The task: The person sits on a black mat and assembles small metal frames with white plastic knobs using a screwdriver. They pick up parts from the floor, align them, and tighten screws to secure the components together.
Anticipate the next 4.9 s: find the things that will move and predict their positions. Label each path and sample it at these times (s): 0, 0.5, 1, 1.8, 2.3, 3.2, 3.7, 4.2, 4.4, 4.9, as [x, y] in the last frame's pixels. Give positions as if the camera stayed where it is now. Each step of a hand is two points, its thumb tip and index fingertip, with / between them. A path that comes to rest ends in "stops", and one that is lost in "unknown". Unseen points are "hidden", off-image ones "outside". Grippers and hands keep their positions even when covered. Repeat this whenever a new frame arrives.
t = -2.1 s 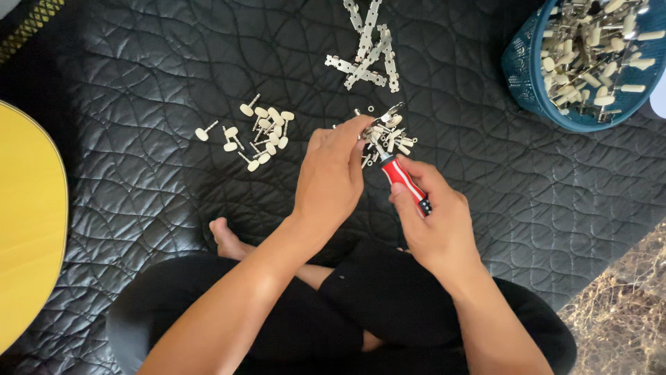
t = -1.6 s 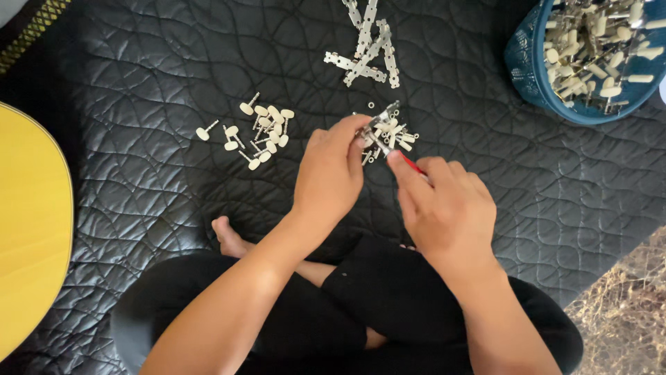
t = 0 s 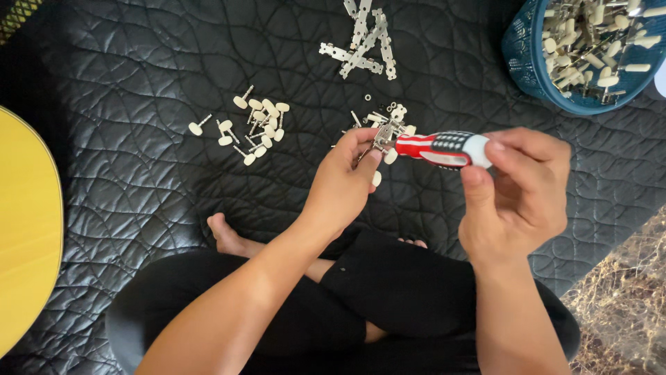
American flag pattern screwdriver: [434, 148] [439, 143] [445, 138] [438, 140] stops
right hand: [475, 167]/[491, 148] [490, 162]/[509, 136] [491, 155]/[529, 133] [482, 156]/[503, 134] [480, 150]/[513, 139] [478, 154]/[506, 145] [484, 155]/[512, 133] [474, 156]/[503, 147] [481, 157]/[510, 132] [476, 155]/[503, 146]

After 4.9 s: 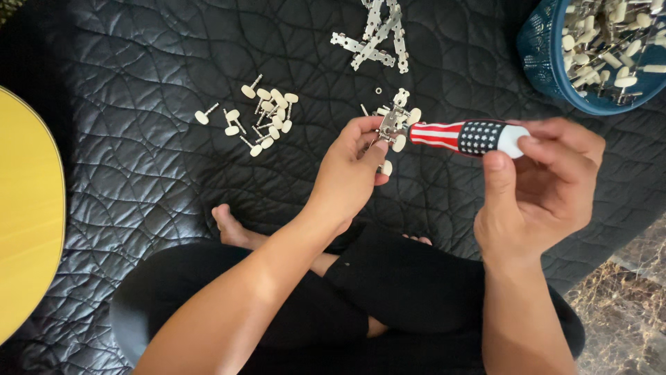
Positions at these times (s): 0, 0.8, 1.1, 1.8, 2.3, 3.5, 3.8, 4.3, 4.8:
right hand: [498, 154]/[527, 146] [503, 155]/[530, 130] [500, 154]/[529, 132] [495, 149]/[524, 130] [486, 154]/[519, 141] [484, 152]/[524, 137] [484, 153]/[520, 130] [487, 154]/[517, 143] [493, 150]/[523, 126]

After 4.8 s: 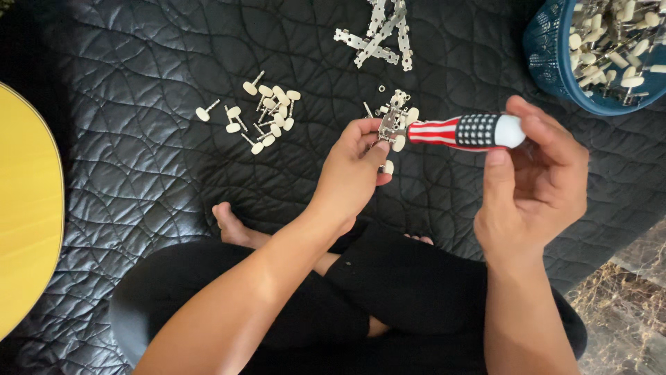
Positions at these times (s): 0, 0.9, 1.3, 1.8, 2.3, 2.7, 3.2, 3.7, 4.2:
right hand: [499, 149]/[530, 125] [491, 150]/[536, 137] [484, 155]/[515, 137] [491, 151]/[512, 131] [482, 148]/[529, 135] [489, 151]/[536, 119] [489, 153]/[518, 129] [494, 150]/[528, 129] [487, 148]/[522, 144]

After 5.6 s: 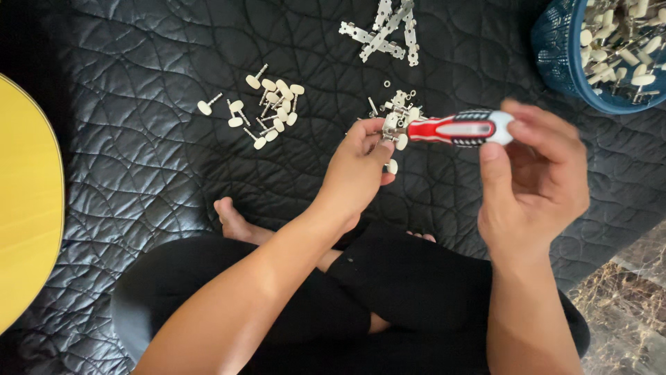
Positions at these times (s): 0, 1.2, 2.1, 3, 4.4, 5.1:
American flag pattern screwdriver: [452, 128] [459, 131] [459, 132] [453, 132] [458, 128] [394, 195]
metal tuner frame with white knobs: [392, 124] [396, 125] [394, 124] [393, 124] [393, 123] [360, 136]
left hand: [388, 142]/[393, 128] [391, 143]/[395, 128] [388, 143]/[394, 127] [389, 142]/[394, 127] [387, 142]/[394, 126] [356, 151]/[359, 131]
right hand: [492, 146]/[518, 130] [501, 149]/[526, 126] [500, 145]/[531, 129] [483, 147]/[525, 134] [498, 145]/[523, 130] [409, 203]/[425, 187]

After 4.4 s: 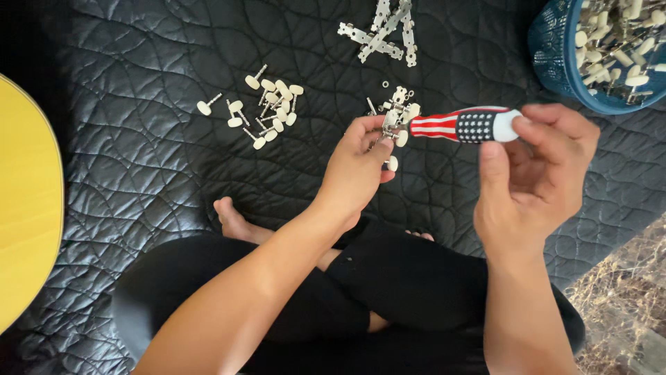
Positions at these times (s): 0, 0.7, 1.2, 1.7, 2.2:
American flag pattern screwdriver: [457, 125] [395, 190] [412, 233] [398, 214] [404, 188]
metal tuner frame with white knobs: [392, 121] [359, 134] [367, 131] [345, 137] [348, 137]
left hand: [387, 140]/[393, 124] [355, 149]/[358, 129] [360, 151]/[364, 126] [340, 154]/[341, 130] [341, 156]/[341, 135]
right hand: [495, 141]/[520, 126] [409, 198]/[425, 182] [410, 246]/[434, 233] [397, 224]/[431, 229] [410, 200]/[429, 179]

